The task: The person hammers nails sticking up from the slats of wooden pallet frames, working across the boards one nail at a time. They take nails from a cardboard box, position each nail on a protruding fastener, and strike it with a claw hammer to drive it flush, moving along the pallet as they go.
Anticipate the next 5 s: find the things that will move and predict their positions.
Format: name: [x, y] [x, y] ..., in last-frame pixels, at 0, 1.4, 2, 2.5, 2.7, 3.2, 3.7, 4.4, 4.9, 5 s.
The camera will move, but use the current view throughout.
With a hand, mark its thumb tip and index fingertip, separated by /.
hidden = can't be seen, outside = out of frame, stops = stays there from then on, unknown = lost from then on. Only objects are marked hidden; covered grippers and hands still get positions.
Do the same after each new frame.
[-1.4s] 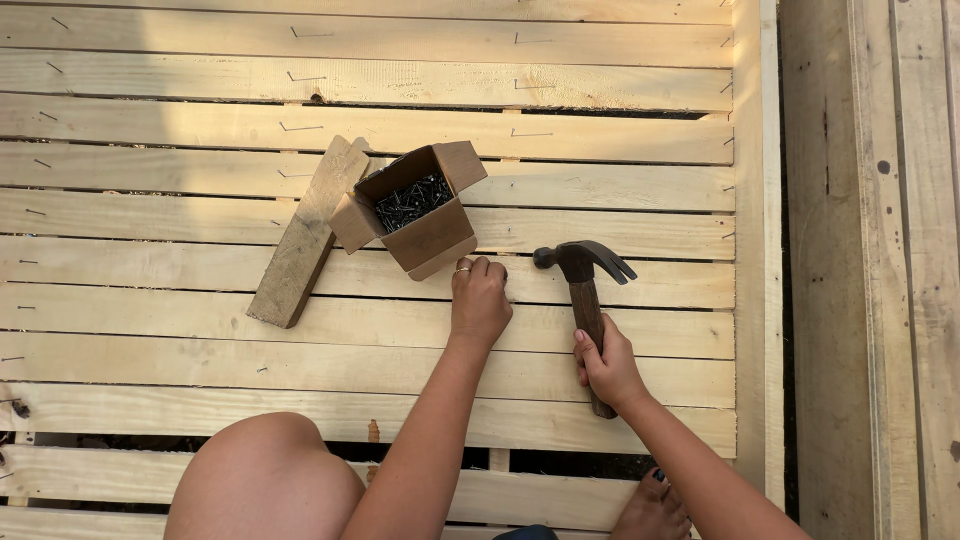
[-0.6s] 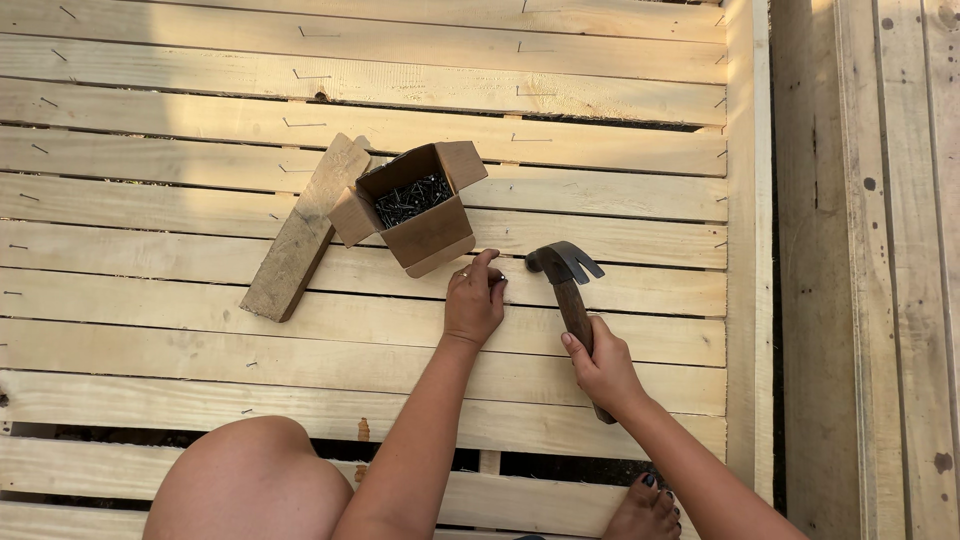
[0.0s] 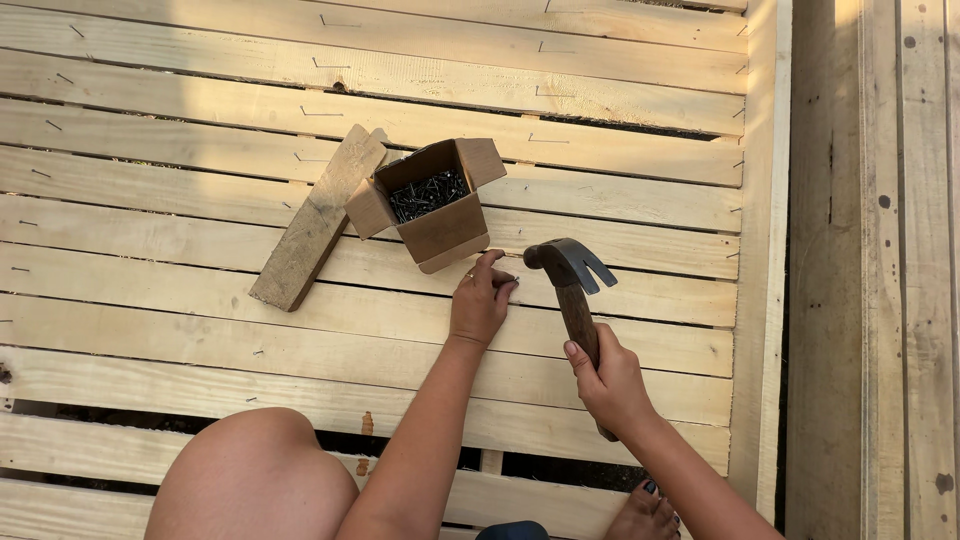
claw hammer with wooden handle: [573, 306] [603, 265] [705, 300] [771, 364] [772, 376] [767, 376] [754, 367] [753, 360] [731, 351] [727, 348]
small steel nail: hidden hidden [587, 247] [680, 282] [725, 296] stops
left hand: [511, 283]/[500, 255] [433, 186]/[429, 186] [569, 241]/[574, 237] [659, 279]/[666, 278] [699, 292]/[705, 291] [696, 291]/[702, 296] [694, 300]/[702, 267] [683, 301]/[692, 282] [654, 327]/[666, 302] [651, 328]/[664, 302]
right hand: [569, 345]/[580, 349] [591, 296]/[592, 313] [686, 321]/[675, 336] [748, 382]/[731, 391] [751, 393]/[732, 397] [749, 393]/[728, 398] [728, 391]/[728, 395] [721, 374]/[721, 384] [711, 366]/[711, 380] [709, 368]/[706, 385]

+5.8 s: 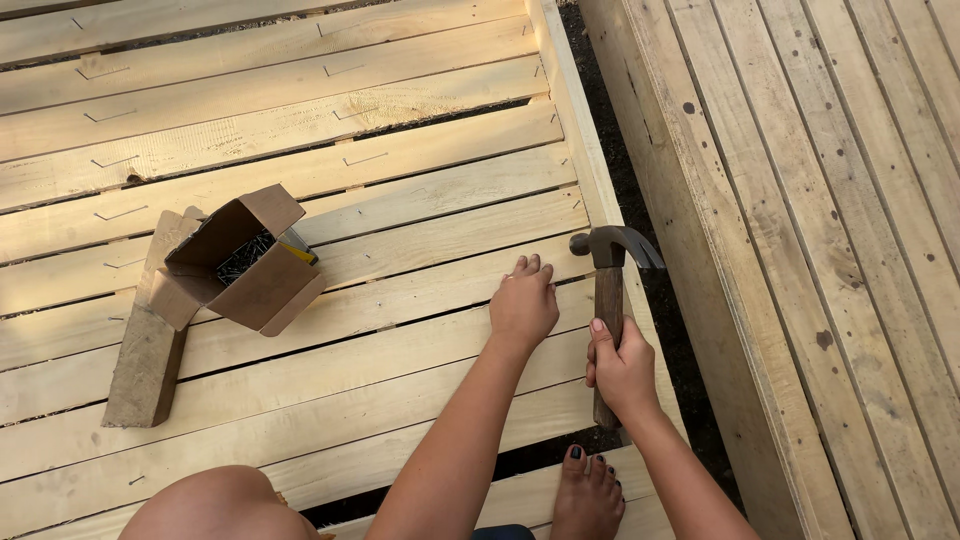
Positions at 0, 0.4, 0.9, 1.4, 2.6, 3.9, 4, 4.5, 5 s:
claw hammer with wooden handle: [607, 297] [483, 260] [462, 301] [428, 283] [431, 284] [472, 300] [471, 300] [471, 319] [457, 340]
small steel nail: hidden hidden hidden hidden [239, 282] [383, 350] stops
left hand: [544, 285]/[547, 261] [261, 235]/[273, 233] [284, 247]/[283, 236] [271, 243]/[277, 234] [257, 275]/[260, 268] [386, 344]/[389, 343] [386, 346]/[389, 344] [392, 342]/[380, 332] [395, 341]/[370, 333]
right hand: [593, 318]/[594, 337] [482, 285]/[491, 304] [470, 331]/[486, 346] [427, 302]/[443, 315] [435, 308]/[446, 316] [474, 335]/[486, 333] [474, 333]/[486, 333] [480, 353]/[497, 354] [471, 376]/[488, 365]

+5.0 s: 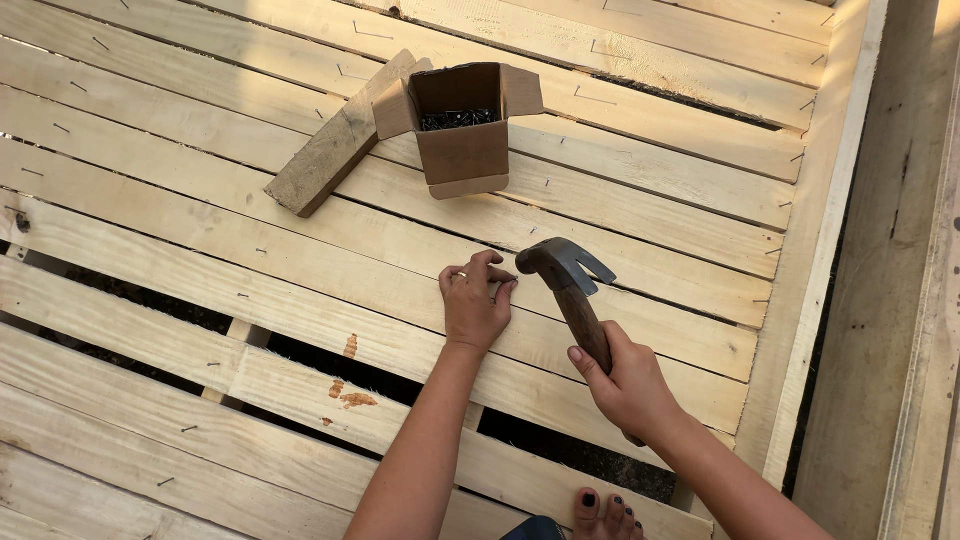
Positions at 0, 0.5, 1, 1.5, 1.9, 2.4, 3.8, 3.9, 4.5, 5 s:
claw hammer with wooden handle: [578, 312] [579, 316] [607, 248] [614, 265] [656, 298] [835, 413] [758, 426] [765, 425] [758, 414] [728, 290]
small steel nail: hidden hidden hidden hidden [484, 72] [758, 348] [751, 350] [753, 347] hidden hidden
left hand: [509, 282]/[496, 260] [501, 270]/[481, 250] [474, 118]/[472, 115] [455, 106]/[459, 93] [463, 74]/[461, 79] [729, 345]/[720, 345] [719, 352]/[727, 325] [724, 354]/[722, 331] [696, 374]/[701, 341] [665, 297]/[670, 279]
right hand: [574, 351]/[591, 352] [568, 350]/[587, 346] [591, 280]/[601, 299] [598, 292]/[602, 311] [643, 329]/[646, 346] [799, 429]/[786, 439] [732, 447]/[743, 459] [736, 444]/[744, 457] [729, 437]/[744, 454] [712, 315]/[707, 335]

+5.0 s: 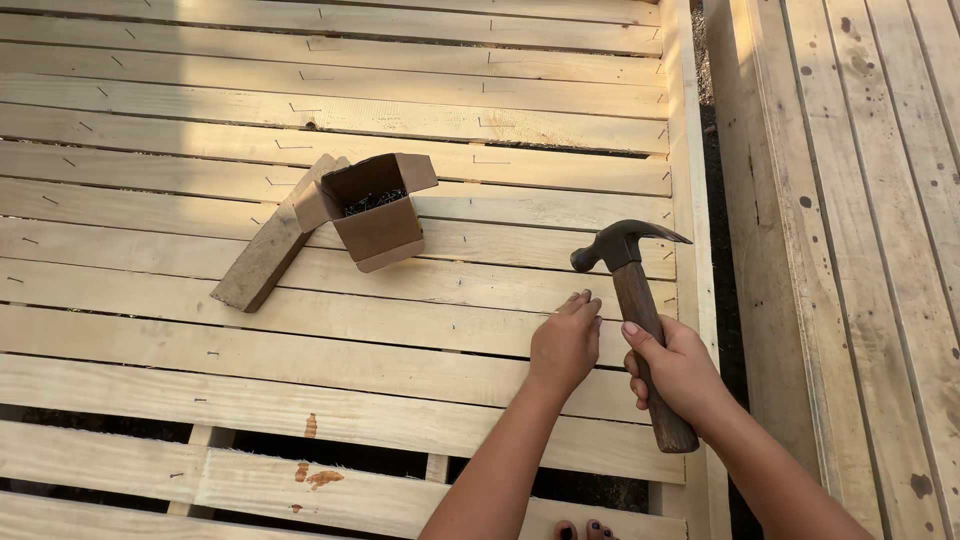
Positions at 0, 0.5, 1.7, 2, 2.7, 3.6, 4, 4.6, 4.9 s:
claw hammer with wooden handle: [634, 300] [442, 194] [486, 211] [500, 296] [501, 319] [555, 388] [548, 386] [535, 397] [544, 403]
small steel nail: hidden hidden [375, 211] [399, 332] [421, 346] [454, 375] stops
left hand: [596, 319]/[597, 302] [382, 203]/[386, 196] [378, 211]/[370, 214] [390, 332]/[388, 327] [418, 348]/[421, 346] [452, 374]/[451, 378] stops
right hand: [626, 325]/[631, 344] [428, 205]/[440, 226] [478, 239]/[490, 253] [493, 317]/[503, 329] [496, 343]/[504, 351] [553, 420]/[561, 429] [546, 420]/[557, 426] [536, 442]/[546, 435] [544, 443]/[555, 443]

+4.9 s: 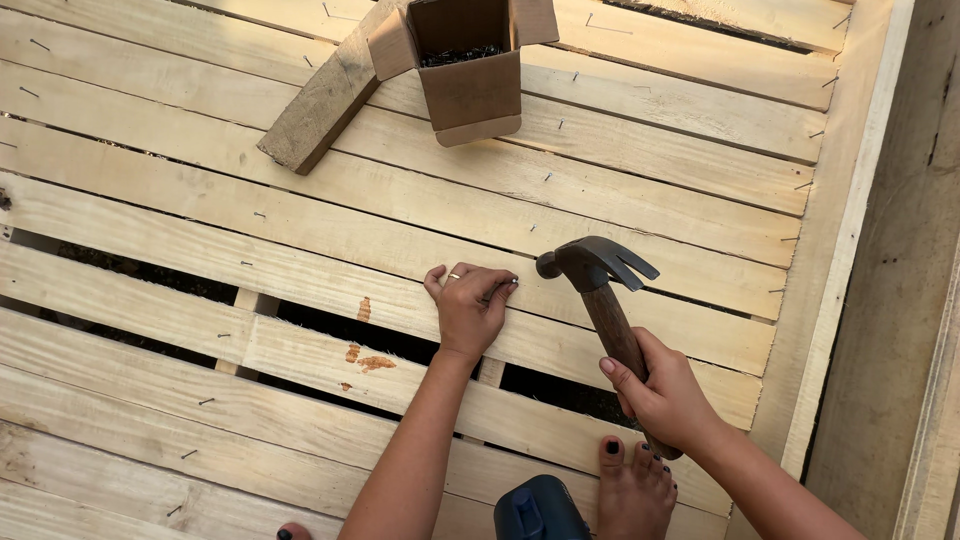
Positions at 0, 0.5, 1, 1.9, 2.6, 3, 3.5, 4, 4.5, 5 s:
claw hammer with wooden handle: [609, 322] [601, 328] [612, 325] [595, 292] [685, 254] [704, 279] [809, 343] [816, 412] [810, 415] [809, 418]
small steel nail: hidden hidden hidden hidden hidden hidden [673, 237] [748, 328] [736, 339] [743, 342]
left hand: [512, 281]/[512, 283] [516, 282]/[512, 282] [511, 289]/[503, 276] [495, 276]/[498, 256] [453, 56]/[453, 50] [448, 45]/[450, 29] [664, 236]/[680, 233] [745, 324]/[746, 324] [726, 337]/[749, 317] [734, 338]/[758, 317]
right hand: [603, 363]/[612, 364] [598, 371]/[609, 357] [610, 371]/[621, 348] [593, 343]/[605, 338] [666, 288]/[665, 300] [685, 314]/[682, 324] [782, 372]/[767, 373] [790, 439]/[777, 433] [783, 443]/[771, 435] [781, 446]/[773, 441]

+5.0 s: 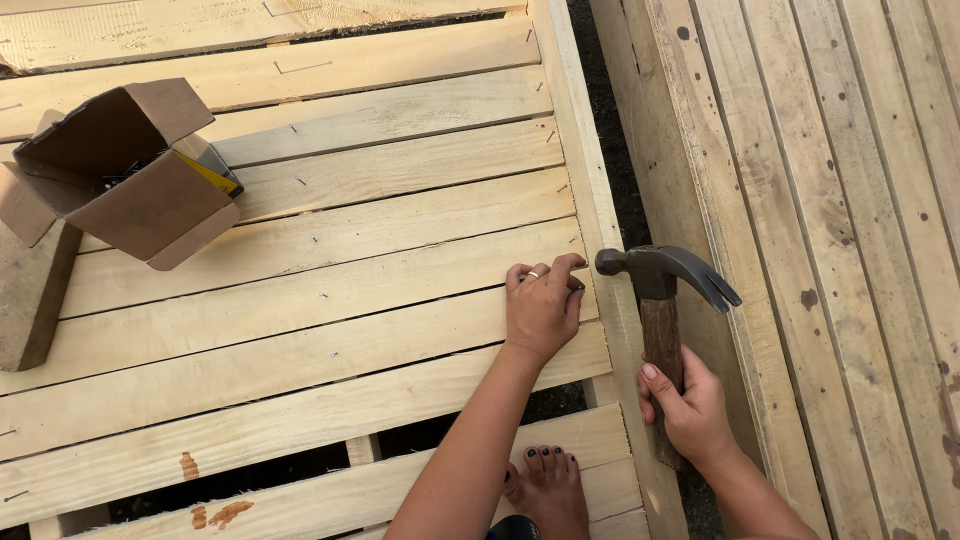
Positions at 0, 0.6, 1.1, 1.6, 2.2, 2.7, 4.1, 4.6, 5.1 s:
claw hammer with wooden handle: [658, 328] [661, 336] [661, 342] [655, 359] [644, 341] [585, 269] [340, 225] [389, 262] [428, 330]
small steel nail: [582, 289] [592, 292] [581, 291] [579, 291] [545, 288] stops
small steel nail: hidden hidden hidden hidden hidden hidden hidden [274, 326] [346, 389]
left hand: [575, 289]/[580, 263] [589, 293]/[588, 257] [583, 289]/[583, 263] [583, 292]/[578, 265] [550, 314]/[558, 289] [493, 260]/[490, 247] [195, 141]/[183, 128] [274, 325]/[271, 323] [346, 394]/[345, 390]
right hand: [647, 366]/[644, 362] [645, 373]/[648, 380] [645, 384]/[652, 391] [633, 392]/[649, 392] [630, 385]/[639, 387] [578, 309]/[582, 321] [346, 267]/[364, 268] [395, 306]/[407, 302] [441, 376]/[449, 367]

